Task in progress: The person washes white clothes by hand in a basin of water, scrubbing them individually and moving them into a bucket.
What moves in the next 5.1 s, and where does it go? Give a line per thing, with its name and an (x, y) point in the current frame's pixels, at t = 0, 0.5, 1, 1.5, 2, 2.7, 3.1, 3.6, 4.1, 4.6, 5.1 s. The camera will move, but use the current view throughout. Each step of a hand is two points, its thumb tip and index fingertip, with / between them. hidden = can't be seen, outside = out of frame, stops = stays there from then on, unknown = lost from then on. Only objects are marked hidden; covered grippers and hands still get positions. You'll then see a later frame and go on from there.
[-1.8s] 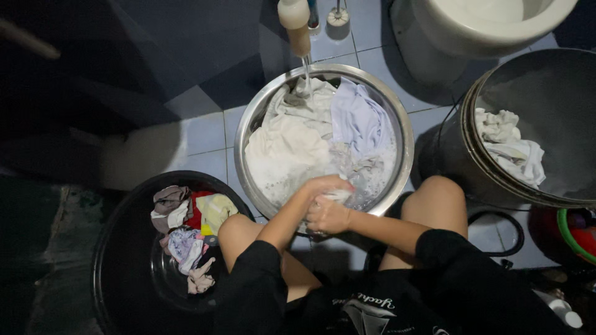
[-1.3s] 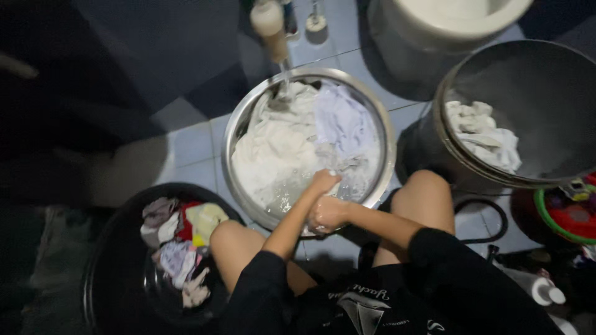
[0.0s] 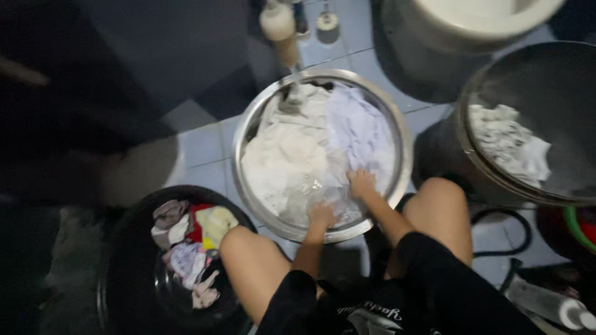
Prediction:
small grey sock: (352, 179) (343, 199) (327, 180) (327, 184) (331, 188) (525, 110) (526, 130) stops
pale lavender garment: (360, 130) (360, 130) (360, 130) (360, 130) (360, 130) (360, 130) (359, 154) (327, 191) (315, 176) (301, 183) (292, 186)
left hand: (338, 210)/(333, 198) (314, 210)/(311, 203) (328, 191)/(316, 177) (316, 179)/(325, 174) (322, 180)/(330, 178) (428, 144)/(425, 129) (349, 206)/(343, 193) (315, 203)/(305, 192) (299, 165)/(298, 165) (284, 163)/(281, 152) (329, 214)/(321, 192)
right hand: (349, 188)/(345, 167) (354, 203)/(357, 193) (338, 166)/(336, 169) (319, 181)/(321, 174) (328, 175)/(329, 187) (525, 106)/(568, 89) (378, 153)/(380, 136) (330, 208)/(325, 198) (313, 159)/(314, 161) (313, 176)/(310, 166) (314, 199)/(312, 191)

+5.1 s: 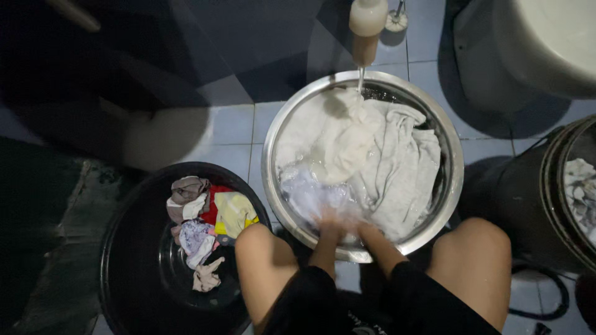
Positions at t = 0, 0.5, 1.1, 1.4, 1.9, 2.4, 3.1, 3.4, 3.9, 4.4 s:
pale lavender garment: (319, 197) (328, 200) (361, 191) (367, 199) (348, 202) (353, 199) (356, 211) (358, 219) (449, 200) outside
left hand: (350, 235)/(346, 209) (353, 224)/(342, 191) (340, 177)/(337, 165) (383, 205)/(374, 180) (310, 180)/(328, 172) (324, 184)/(335, 174) (348, 189)/(363, 182) (347, 190)/(363, 187) (393, 165)/(416, 165) (549, 181)/(556, 159)
right hand: (337, 215)/(336, 207) (353, 181)/(350, 184) (389, 188)/(393, 182) (366, 185)/(365, 183) (376, 190)/(361, 187) (386, 191)/(363, 192) (360, 204)/(362, 197) (358, 211)/(363, 208) (488, 188)/(471, 181) outside

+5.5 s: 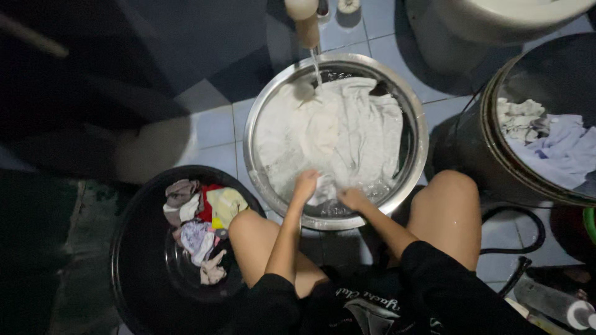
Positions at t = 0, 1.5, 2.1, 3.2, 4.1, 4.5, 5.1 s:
white cloth: (326, 186) (318, 175) (337, 172) (546, 131) stops
greyish white towel: (368, 130) (368, 130) (368, 130) (314, 165) (254, 160) stops
small white garment with grey trim: hidden hidden hidden hidden (341, 147) (319, 159) (340, 168)
left hand: (315, 173)/(321, 173) (305, 169)/(318, 163) (333, 159)/(348, 156) (273, 150)/(269, 139) (325, 208)/(323, 184) (318, 194)/(312, 190) (335, 190)/(332, 177)
right hand: (336, 200)/(338, 195) (304, 181)/(312, 179) (344, 167)/(354, 164) (369, 168)/(380, 154) (358, 143)/(369, 133) (315, 155)/(313, 140) (344, 168)/(348, 162)

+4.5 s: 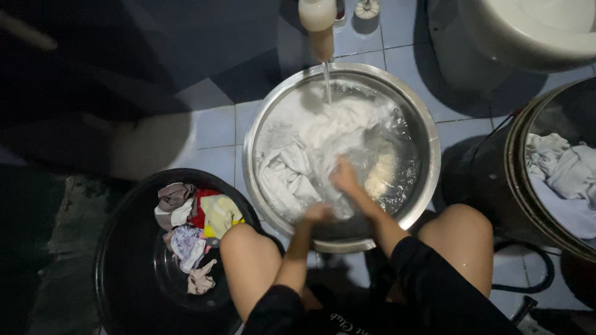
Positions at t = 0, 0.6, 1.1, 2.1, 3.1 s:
cream white garment: (340, 124) (340, 124) (333, 154) (437, 210) (429, 228)
small white garment with grey trim: (337, 177) (358, 188) (352, 222) (373, 223) (373, 223)
left hand: (331, 212)/(325, 206) (350, 210)/(347, 196) (353, 207)/(354, 200) (287, 130)/(289, 125) (352, 171)/(357, 152)
right hand: (332, 171)/(332, 156) (361, 188)/(365, 182) (351, 180)/(345, 162) (516, 58)/(533, 45) (432, 121)/(418, 113)

